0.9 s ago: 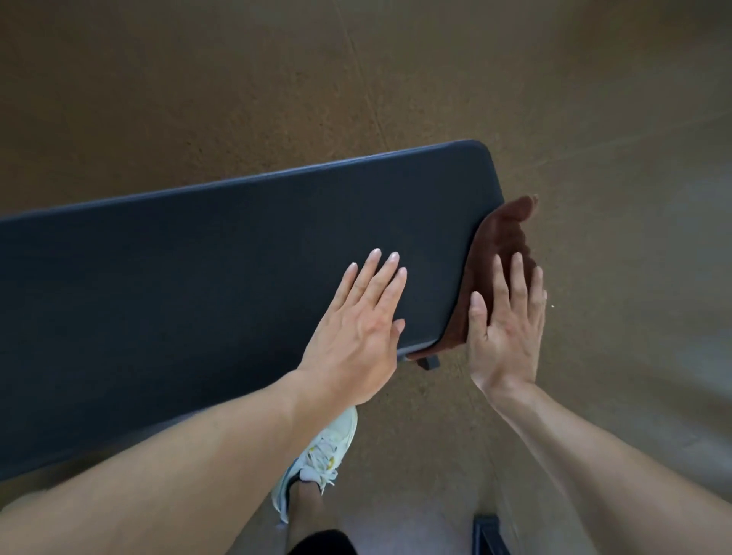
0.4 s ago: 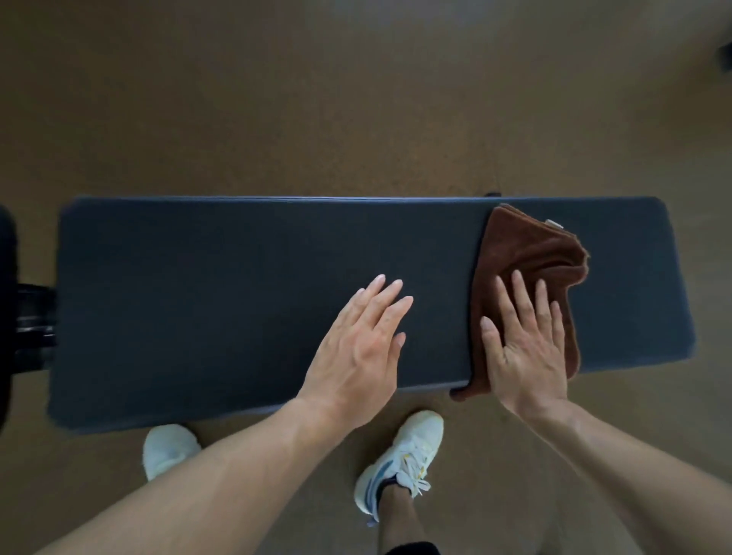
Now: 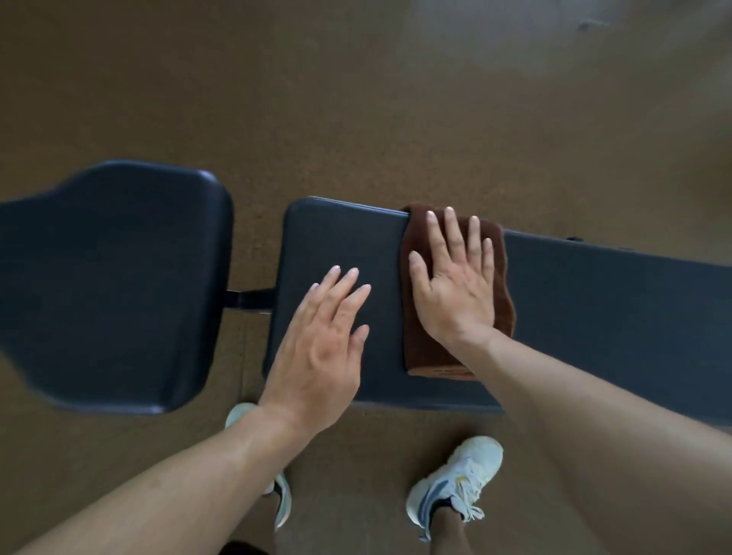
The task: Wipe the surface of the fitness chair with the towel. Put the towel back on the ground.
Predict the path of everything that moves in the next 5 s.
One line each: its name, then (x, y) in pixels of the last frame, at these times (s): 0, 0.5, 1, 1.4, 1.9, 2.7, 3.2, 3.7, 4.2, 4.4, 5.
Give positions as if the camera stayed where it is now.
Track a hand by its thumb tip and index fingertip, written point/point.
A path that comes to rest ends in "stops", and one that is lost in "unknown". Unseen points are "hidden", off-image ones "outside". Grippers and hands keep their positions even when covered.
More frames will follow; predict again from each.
brown towel: (455, 292) (325, 318) (560, 326) (721, 373) (415, 289) (27, 243) (131, 207) outside (142, 380) outside hidden
left hand: (359, 325)/(361, 285) (260, 324)/(252, 279) (539, 369)/(522, 325) (564, 372)/(550, 334) (394, 334)/(393, 291) outside outside outside (79, 461)/(98, 447) (38, 453)/(96, 465) unknown
right hand: (417, 251)/(434, 212) (259, 365)/(255, 313) (539, 357)/(541, 315) (679, 389)/(700, 371) (371, 307)/(376, 258) (14, 283)/(27, 265) (36, 170)/(87, 163) outside (167, 446)/(122, 409) outside/(71, 502) unknown

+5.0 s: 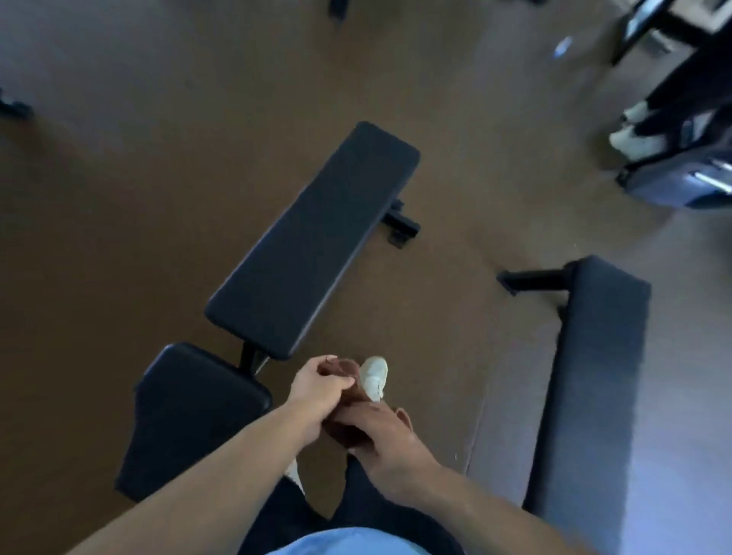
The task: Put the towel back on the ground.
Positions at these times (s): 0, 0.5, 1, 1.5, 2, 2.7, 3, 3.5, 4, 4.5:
brown towel: (349, 398) outside outside outside outside hidden hidden outside outside outside
left hand: (356, 379)/(342, 360) outside outside outside outside unknown
right hand: (353, 446)/(330, 421) outside outside outside unknown

